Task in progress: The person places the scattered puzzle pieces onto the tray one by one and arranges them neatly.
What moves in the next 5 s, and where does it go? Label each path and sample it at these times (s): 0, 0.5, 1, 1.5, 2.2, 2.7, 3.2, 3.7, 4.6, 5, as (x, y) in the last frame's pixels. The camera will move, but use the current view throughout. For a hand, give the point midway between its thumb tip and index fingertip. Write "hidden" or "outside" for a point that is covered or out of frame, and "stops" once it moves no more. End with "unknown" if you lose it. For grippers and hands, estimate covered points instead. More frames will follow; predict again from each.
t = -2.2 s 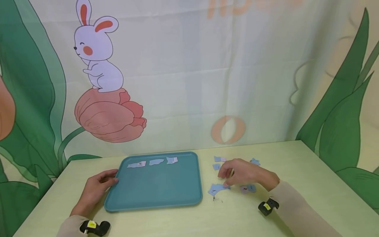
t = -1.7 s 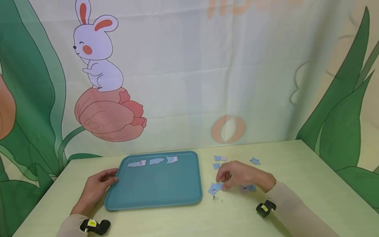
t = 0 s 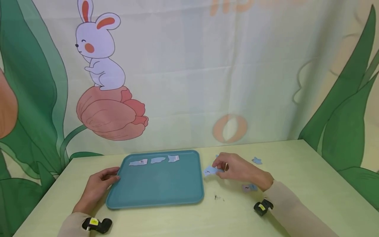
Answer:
large jagged blue puzzle piece: (213, 170) (200, 158) (191, 153) (188, 154) stops
right hand: (214, 167) (203, 156) (194, 151) (191, 151) (190, 153) (190, 154) (190, 154) (191, 150) (213, 148) (223, 148)

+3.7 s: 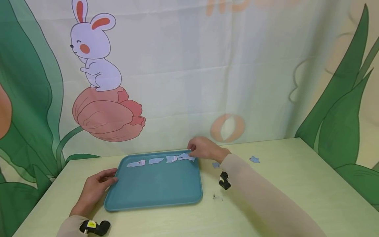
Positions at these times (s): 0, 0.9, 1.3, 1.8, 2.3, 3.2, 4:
right hand: (189, 150) (211, 148) (221, 148) (231, 147) (242, 148) (249, 155) (249, 157)

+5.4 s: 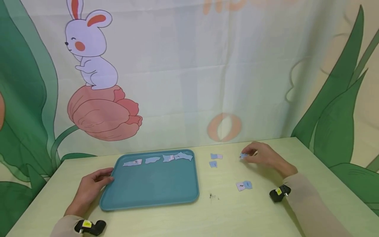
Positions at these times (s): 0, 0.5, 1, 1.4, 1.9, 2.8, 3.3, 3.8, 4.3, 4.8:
star-like blue puzzle piece: (244, 155) (226, 151) (202, 153) (186, 152) (168, 156) (135, 165) (130, 169) (126, 173) stops
right hand: (239, 153) (222, 151) (200, 152) (185, 152) (167, 155) (138, 163) (134, 167) stops

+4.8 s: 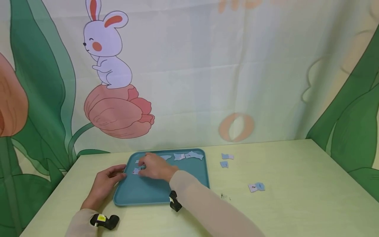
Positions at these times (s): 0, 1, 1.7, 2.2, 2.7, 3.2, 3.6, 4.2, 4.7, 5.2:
right hand: (143, 165) (179, 152) (200, 144) (216, 141) (224, 146) (225, 152) stops

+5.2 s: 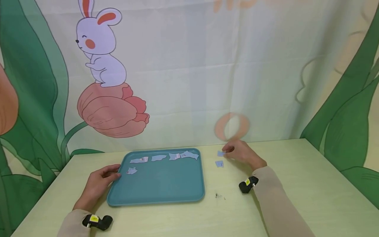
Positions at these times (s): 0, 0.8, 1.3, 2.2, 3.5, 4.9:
blue puzzle piece with pink end: (223, 153) (218, 153) (201, 151) (158, 158) (147, 169) (148, 169)
right hand: (221, 150) (217, 151) (201, 150) (162, 156) (150, 165) (181, 153)

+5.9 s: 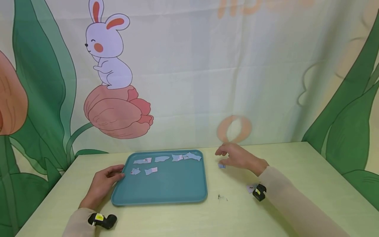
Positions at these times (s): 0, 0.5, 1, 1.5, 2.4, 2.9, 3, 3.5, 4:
small squarish blue puzzle piece: (222, 165) (222, 165) (222, 165) (222, 164) (212, 157) (191, 156) (188, 157) (172, 162) (165, 167)
right hand: (215, 156) (219, 161) (219, 162) (220, 162) (210, 155) (192, 154) (189, 155) (174, 160) (167, 163)

